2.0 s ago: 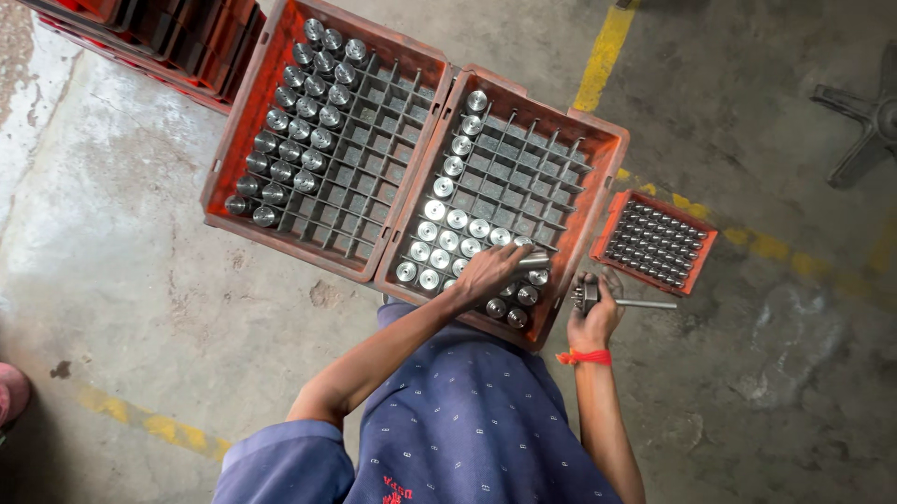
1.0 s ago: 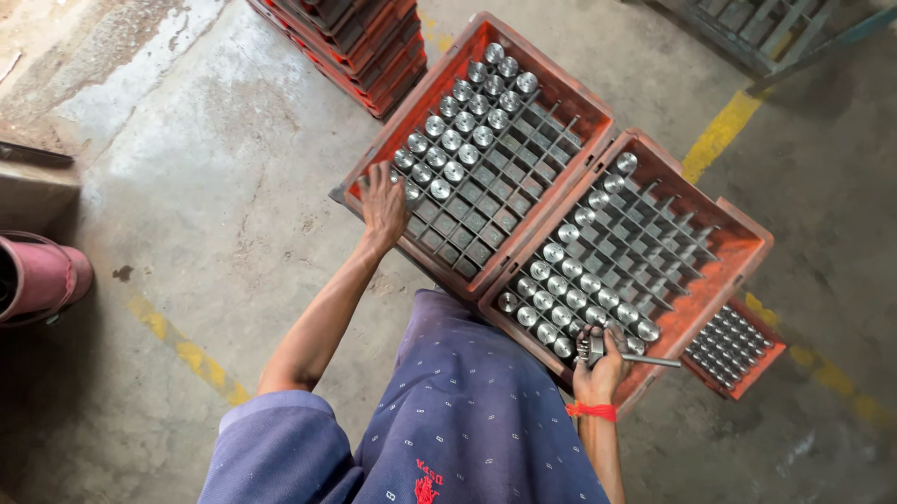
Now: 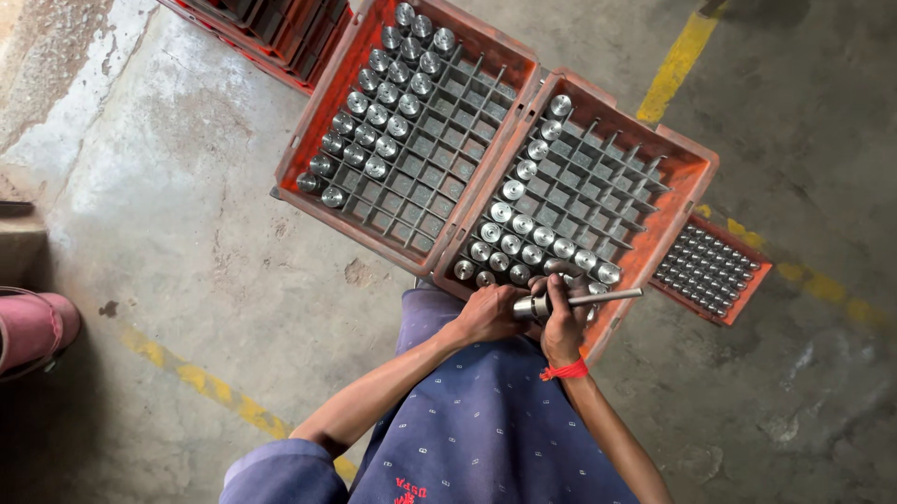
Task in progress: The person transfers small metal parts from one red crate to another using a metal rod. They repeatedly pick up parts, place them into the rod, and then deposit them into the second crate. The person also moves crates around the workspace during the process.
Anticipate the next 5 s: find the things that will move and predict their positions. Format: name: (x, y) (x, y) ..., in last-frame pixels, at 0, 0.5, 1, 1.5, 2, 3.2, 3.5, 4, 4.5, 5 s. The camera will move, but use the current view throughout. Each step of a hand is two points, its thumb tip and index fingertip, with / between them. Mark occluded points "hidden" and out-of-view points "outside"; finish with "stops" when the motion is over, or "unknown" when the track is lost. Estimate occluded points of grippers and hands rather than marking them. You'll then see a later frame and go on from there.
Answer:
metal gauge with rod handle: (559, 302) (582, 301) (645, 321) (633, 332) (571, 317) (640, 320) (609, 322) (591, 314) (563, 308) (566, 301)
cylindrical steel part: (524, 307) (550, 307) (531, 205) stops
cylindrical steel part: (332, 197) (332, 197) (332, 197) (323, 195) (314, 192) (543, 230) (557, 217) stops
cylindrical steel part: (321, 164) (321, 164) (321, 164) (321, 164) (321, 164) (321, 164) (321, 164) (321, 164) (348, 171) (526, 304)
left hand: (528, 328)/(531, 303) (546, 332)/(548, 307) (500, 218)/(537, 194) (369, 204)/(367, 186) (330, 206)/(311, 184) (541, 242)/(547, 214) (531, 232)/(552, 216) (332, 176)/(312, 147) (381, 185)/(372, 169) (523, 322)/(535, 295)
right hand: (552, 275)/(552, 268) (575, 279)/(575, 272) (648, 300)/(652, 293) (658, 314)/(640, 308) (574, 293)/(560, 291) (642, 297)/(646, 290) (609, 301)/(612, 294) (587, 294)/(590, 287) (555, 291)/(557, 281) (560, 274)/(562, 267)

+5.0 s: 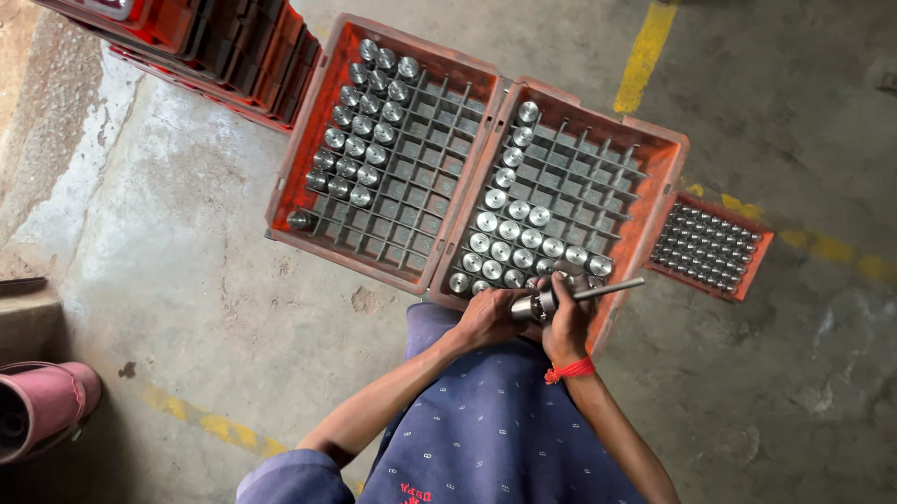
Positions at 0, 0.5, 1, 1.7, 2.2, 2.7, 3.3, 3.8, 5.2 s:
metal gauge with rod handle: (565, 300) (638, 308) (611, 325) (562, 298) (569, 312) (559, 290) (585, 311) (649, 306) (558, 298)
cylindrical steel part: (526, 308) (545, 250) (560, 223) stops
cylindrical steel part: (299, 220) (299, 220) (299, 220) (299, 220) (272, 223) (481, 267) (547, 316) (568, 250) (583, 231)
cylindrical steel part: (360, 196) (360, 196) (360, 196) (360, 196) (360, 196) (360, 196) (360, 196) (360, 196) (447, 237)
left hand: (526, 326)/(534, 298) (547, 264)/(548, 229) (474, 246)/(487, 232) (328, 223)/(297, 226) (298, 221)/(280, 214) (484, 281)/(483, 267) (535, 333)/(543, 310) (563, 259)/(559, 236) (469, 250)/(466, 249)
right hand: (555, 274)/(556, 267) (634, 287)/(637, 278) (606, 303)/(610, 295) (552, 280)/(552, 272) (560, 293)/(560, 285) (549, 270)/(550, 260) (577, 283)/(578, 275) (647, 284)/(653, 277) (549, 281)/(550, 272)

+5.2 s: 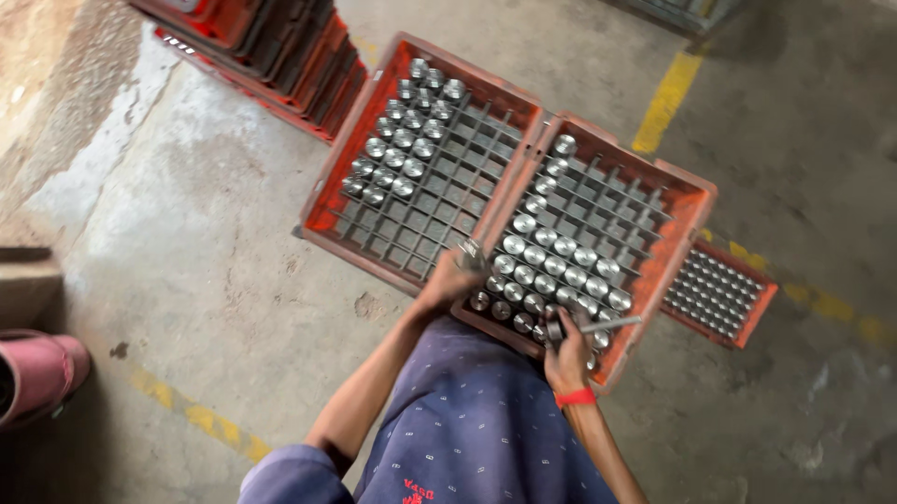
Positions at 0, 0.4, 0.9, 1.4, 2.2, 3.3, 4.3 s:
metal gauge with rod handle: (570, 329) (583, 333) (601, 342) (661, 358) (609, 337) (588, 328) (604, 345)
cylindrical steel part: (469, 256) (544, 331) (571, 344) (626, 280) stops
cylindrical steel part: (373, 195) (373, 195) (373, 195) (373, 195) (375, 195) (555, 337) (553, 215)
left hand: (489, 272)/(486, 270) (542, 347)/(547, 327) (569, 365)/(568, 341) (601, 290)/(627, 270) (389, 205)/(374, 178) (557, 363)/(563, 335) (376, 196)/(356, 165)
right hand: (562, 311)/(564, 303) (579, 309)/(583, 303) (597, 319)/(598, 312) (663, 336)/(669, 328) (603, 318)/(608, 311) (583, 308)/(585, 300) (601, 325)/(606, 316)

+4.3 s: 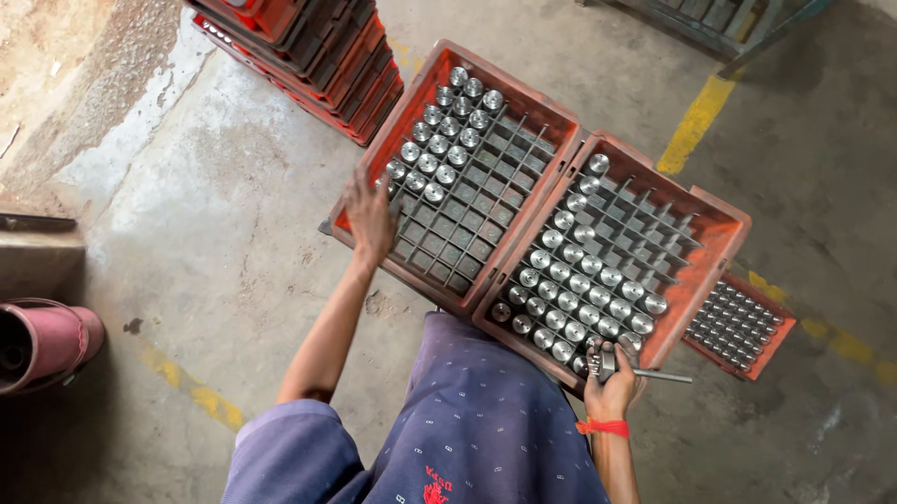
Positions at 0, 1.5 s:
metal gauge with rod handle: (619, 367) (672, 371)
cylindrical steel part: (384, 186) (573, 284)
left hand: (403, 199)/(386, 167) (581, 300)/(576, 270)
right hand: (618, 346)/(623, 337) (675, 348)/(682, 341)

